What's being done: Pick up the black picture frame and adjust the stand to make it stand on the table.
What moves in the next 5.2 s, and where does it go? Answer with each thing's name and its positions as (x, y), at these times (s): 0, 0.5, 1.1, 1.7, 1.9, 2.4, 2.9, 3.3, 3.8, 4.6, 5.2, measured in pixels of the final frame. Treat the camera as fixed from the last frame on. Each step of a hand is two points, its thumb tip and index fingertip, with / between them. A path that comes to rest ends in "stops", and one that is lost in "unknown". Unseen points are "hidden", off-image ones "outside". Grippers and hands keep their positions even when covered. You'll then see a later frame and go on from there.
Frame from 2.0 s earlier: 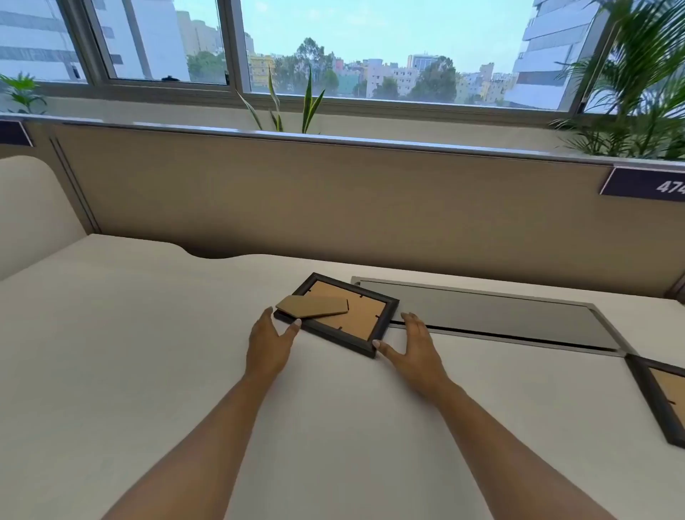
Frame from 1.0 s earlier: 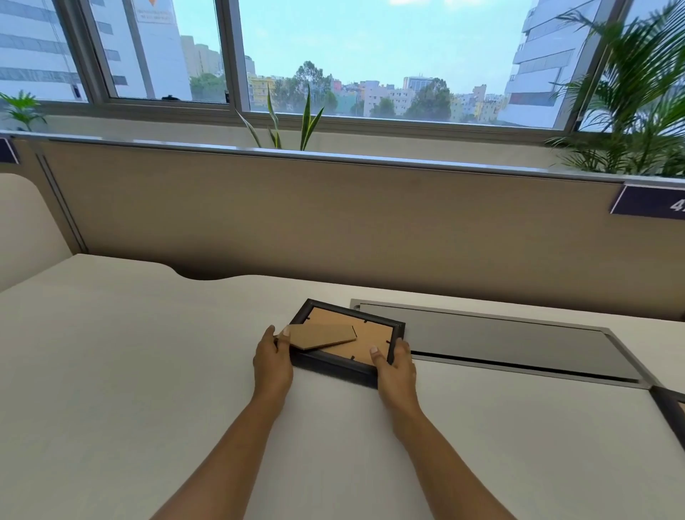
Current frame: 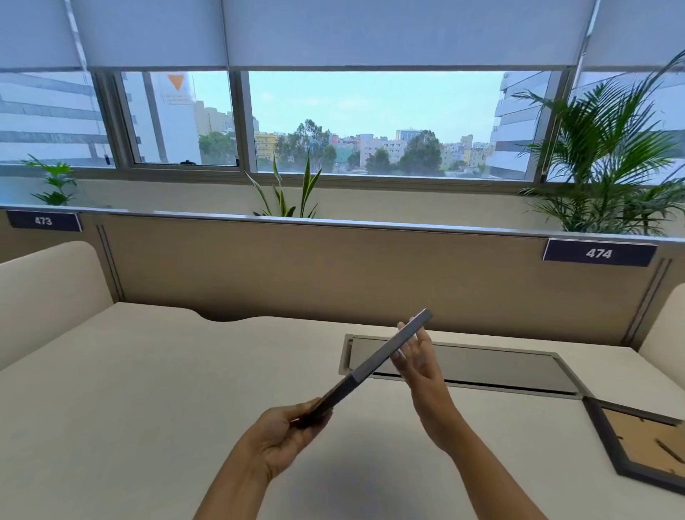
black picture frame with birthday print: (364, 368) (388, 423) outside outside outside outside outside outside outside outside outside
left hand: (318, 413)/(332, 412) (329, 473)/(345, 474) outside outside outside outside outside outside outside outside outside
right hand: (392, 352)/(403, 316) (422, 422)/(416, 394) (469, 502)/(456, 492) outside outside outside outside outside outside outside outside

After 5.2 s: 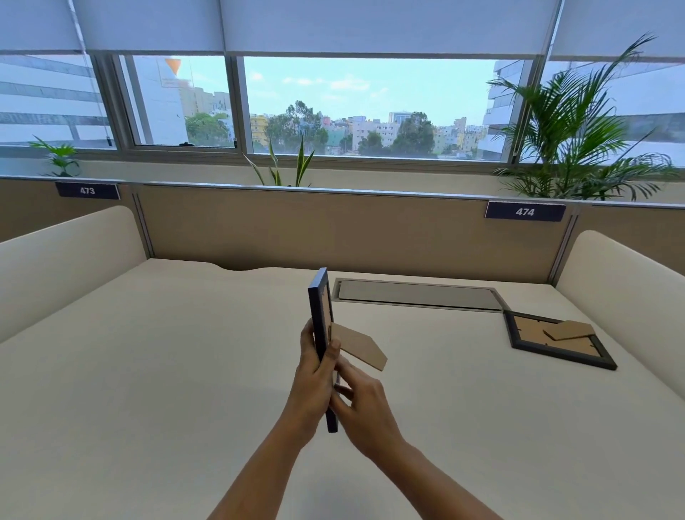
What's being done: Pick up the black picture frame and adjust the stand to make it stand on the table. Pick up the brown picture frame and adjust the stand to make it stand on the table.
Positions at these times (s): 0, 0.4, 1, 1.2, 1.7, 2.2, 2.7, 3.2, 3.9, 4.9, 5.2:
black picture frame with birthday print: (324, 348) (332, 340) (336, 323) (330, 321) (331, 326) (329, 329) (329, 327) (324, 330) stops
left hand: (337, 335)/(327, 308) (333, 329)/(334, 309) (307, 334)/(302, 321) (305, 339)/(299, 326) (305, 340)/(300, 328) (304, 342)/(296, 333) (303, 350)/(291, 347) (356, 362)/(350, 363) (505, 346)/(497, 349) (523, 335)/(511, 325) (506, 330)/(495, 325)
right hand: (323, 379)/(322, 341) (336, 366)/(336, 331) (366, 332)/(358, 319) (363, 323)/(356, 311) (359, 330)/(358, 320) (359, 332)/(358, 321) (369, 357)/(372, 342) (418, 386)/(418, 373) (570, 373)/(570, 364) (579, 353)/(602, 350) (572, 354)/(587, 350)

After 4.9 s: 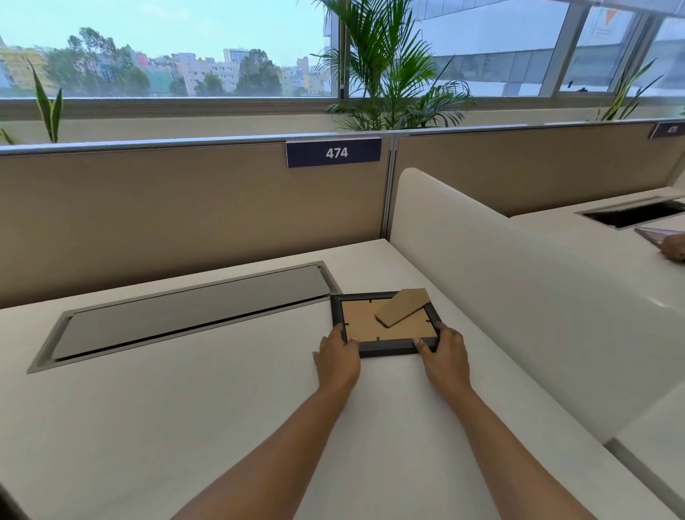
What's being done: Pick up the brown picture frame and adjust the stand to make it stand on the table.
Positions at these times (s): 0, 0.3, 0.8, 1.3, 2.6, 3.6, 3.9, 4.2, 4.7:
brown picture frame with donut print: (387, 322) (377, 329) (325, 358) (177, 468) outside hidden hidden outside outside
left hand: (349, 336)/(336, 321) (327, 338)/(315, 329) (265, 366)/(258, 353) (51, 462)/(59, 451) outside outside unknown
right hand: (416, 338)/(438, 323) (408, 346)/(423, 330) (370, 390)/(379, 360) (281, 487)/(272, 453) outside outside outside outside outside

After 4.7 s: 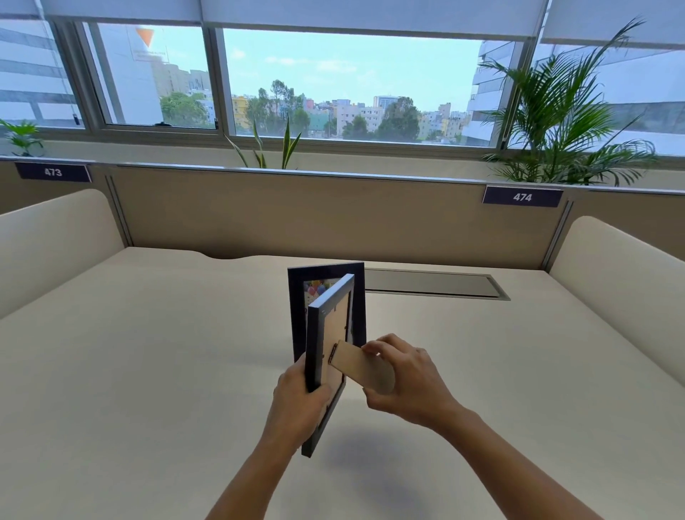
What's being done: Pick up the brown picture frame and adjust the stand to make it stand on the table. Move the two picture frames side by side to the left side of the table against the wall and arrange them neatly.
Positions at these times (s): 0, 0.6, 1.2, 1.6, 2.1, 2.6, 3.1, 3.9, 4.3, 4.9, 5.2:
black picture frame with birthday print: (324, 306) (324, 306) (324, 306) (324, 306) (324, 306) (324, 306) (329, 314) (334, 313) (333, 316) (313, 321) (256, 317)
brown picture frame with donut print: (329, 359) (331, 357) (367, 338) (397, 332) (430, 328) (424, 323) (423, 324) (424, 322) (424, 322) (416, 320) (373, 306)
left hand: (329, 381)/(328, 378) (333, 376)/(331, 355) (382, 351)/(369, 327) (438, 356)/(405, 310) (326, 336)/(319, 325) (304, 350)/(283, 335) (312, 353)/(300, 342) (320, 346)/(307, 335) (313, 344)/(306, 334) (291, 354)/(282, 341) (240, 355)/(229, 341)
right hand: (357, 391)/(359, 342) (364, 384)/(367, 352) (367, 401)/(363, 346) (395, 382)/(391, 360) (444, 353)/(447, 338) (440, 347)/(442, 331) (427, 357)/(434, 343) (432, 351)/(435, 340) (436, 343)/(437, 333) (433, 341)/(433, 329) (392, 327)/(389, 316)

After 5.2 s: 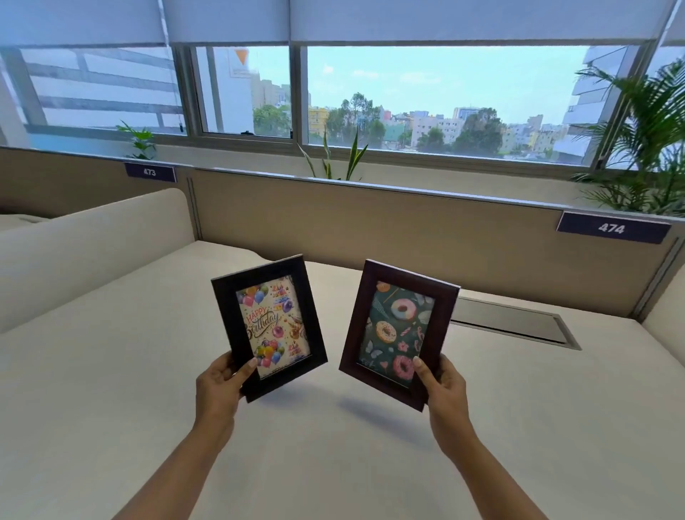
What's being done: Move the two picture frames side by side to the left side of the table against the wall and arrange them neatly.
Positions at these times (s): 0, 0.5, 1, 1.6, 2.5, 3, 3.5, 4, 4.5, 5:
black picture frame with birthday print: (272, 326) (149, 287) (116, 258) (128, 245) (129, 246) (132, 246) (133, 246) (132, 246) (142, 251) (141, 251)
brown picture frame with donut print: (397, 332) (267, 287) (213, 254) (212, 242) (213, 248) (216, 248) stops
left hand: (255, 360)/(249, 345) (143, 320)/(140, 308) (114, 286)/(113, 278) (128, 270)/(123, 265) (135, 276)/(127, 266) (138, 278)/(131, 267) (139, 279)/(133, 268) (137, 272)/(134, 268) (127, 270)/(129, 259) (120, 261)/(130, 263)
right hand: (415, 359)/(414, 346) (284, 306)/(285, 295) (226, 266)/(228, 259) (222, 250)/(225, 244) (218, 262)/(230, 257) (223, 268)/(234, 262) stops

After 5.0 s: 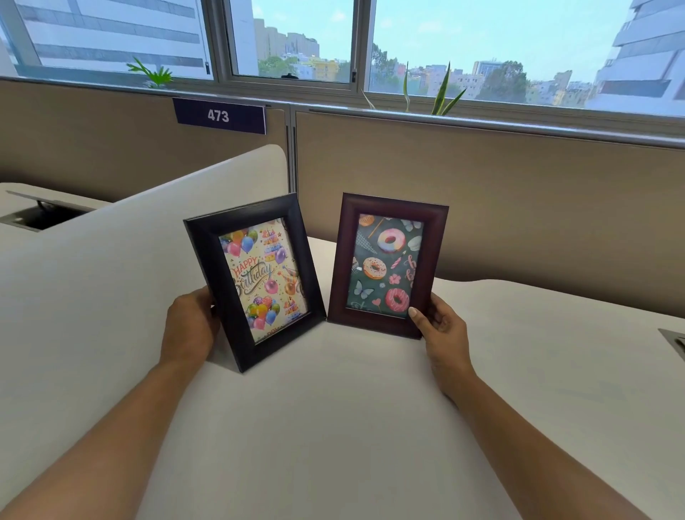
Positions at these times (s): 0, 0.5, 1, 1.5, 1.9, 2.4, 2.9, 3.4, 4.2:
left hand: (210, 293)/(226, 293) (191, 299)/(206, 296) (251, 311)/(232, 298) (251, 311)/(233, 296) (251, 310)/(233, 298) (260, 315)/(237, 296) (264, 335)/(241, 307) (263, 334)/(239, 307) (265, 344)/(223, 315)
right hand: (413, 308)/(419, 289) (413, 307)/(420, 289) (414, 305)/(421, 288) (412, 305)/(420, 287) (411, 306)/(417, 286) (410, 305)/(417, 288) (410, 306)/(415, 287) (411, 306)/(417, 289) (398, 335)/(437, 304)

